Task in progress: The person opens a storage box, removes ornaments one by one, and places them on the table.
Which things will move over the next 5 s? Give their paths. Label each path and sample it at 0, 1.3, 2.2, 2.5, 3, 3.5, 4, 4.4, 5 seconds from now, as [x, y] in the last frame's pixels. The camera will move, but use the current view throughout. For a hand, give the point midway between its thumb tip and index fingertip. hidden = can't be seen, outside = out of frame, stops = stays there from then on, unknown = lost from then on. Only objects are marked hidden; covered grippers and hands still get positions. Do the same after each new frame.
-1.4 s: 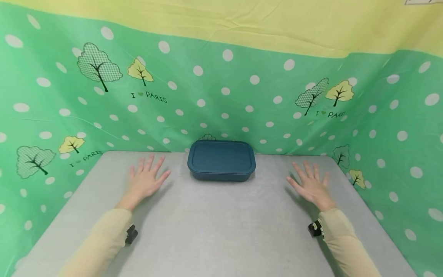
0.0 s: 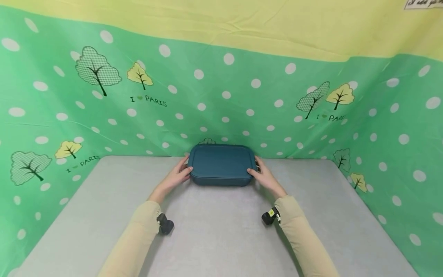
blue box lid: [221, 161] [222, 159] [220, 165] [222, 176] [225, 189] [224, 201] [223, 213] stops
left hand: [186, 162] [187, 162] [181, 168] [182, 176] [184, 185] [182, 196] [182, 206] [181, 205] [182, 194]
right hand: [250, 163] [252, 163] [254, 166] [257, 174] [262, 187] [262, 197] [262, 208] [259, 208] [262, 197]

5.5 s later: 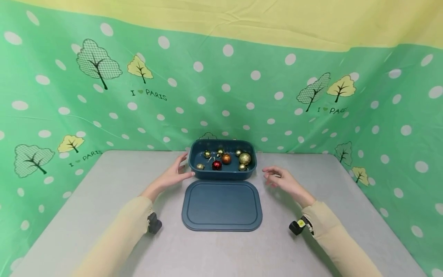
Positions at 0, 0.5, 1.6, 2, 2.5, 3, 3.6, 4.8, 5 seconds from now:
shiny red ball ornament: [217, 165] [217, 165] [217, 165] [217, 165] [212, 166] [215, 160] [226, 155] [264, 156] [266, 158]
left hand: [187, 163] [192, 156] stops
right hand: [263, 175] [258, 165] [221, 157] [212, 158] [209, 166] [212, 160] [224, 155] [264, 156] [266, 158]

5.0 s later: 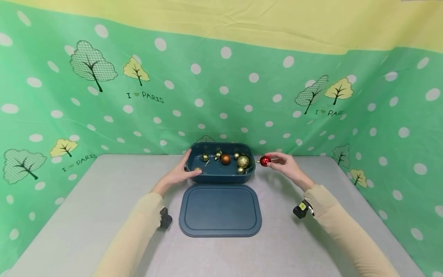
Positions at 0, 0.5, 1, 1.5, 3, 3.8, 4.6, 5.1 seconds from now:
shiny red ball ornament: [265, 161] [270, 166] [276, 173] [276, 173] hidden [275, 173] stops
large glittery gold ball ornament: [243, 162] [243, 162] [243, 162] [243, 162] [243, 162] [242, 162] [240, 160] [232, 167]
right hand: [265, 161] [271, 167] [277, 173] [278, 173] [251, 161] [238, 157] [232, 154] [226, 160]

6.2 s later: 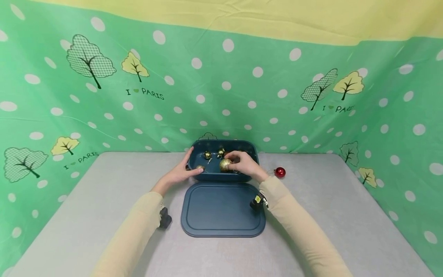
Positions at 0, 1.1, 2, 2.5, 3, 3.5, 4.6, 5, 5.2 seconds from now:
large glittery gold ball ornament: [226, 165] [240, 155] [264, 160] [271, 161] [279, 161] [286, 165] [284, 171] stops
right hand: [223, 163] [240, 152] [265, 158] [272, 158] [280, 159] [289, 162] [286, 167] [285, 166] [288, 164]

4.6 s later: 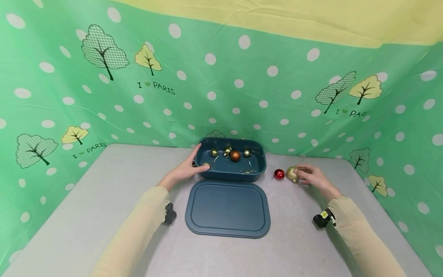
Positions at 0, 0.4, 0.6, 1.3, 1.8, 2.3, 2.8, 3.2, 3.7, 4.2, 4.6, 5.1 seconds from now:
right hand: [294, 170] [294, 169] [296, 166] [289, 159] [268, 162] [251, 162] [237, 168] [236, 170] [235, 173] [234, 169] [234, 166] [241, 166]

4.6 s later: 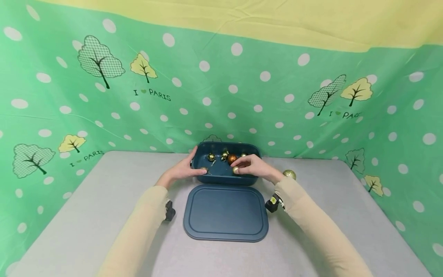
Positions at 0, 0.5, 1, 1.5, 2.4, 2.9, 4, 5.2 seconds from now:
small gold ball ornament: [236, 170] [242, 170] [254, 169] [267, 169] [285, 172] [297, 175] [298, 183] [298, 184]
right hand: [231, 170] [238, 169] [249, 168] [264, 168] [282, 171] [294, 172] [298, 181] [296, 172]

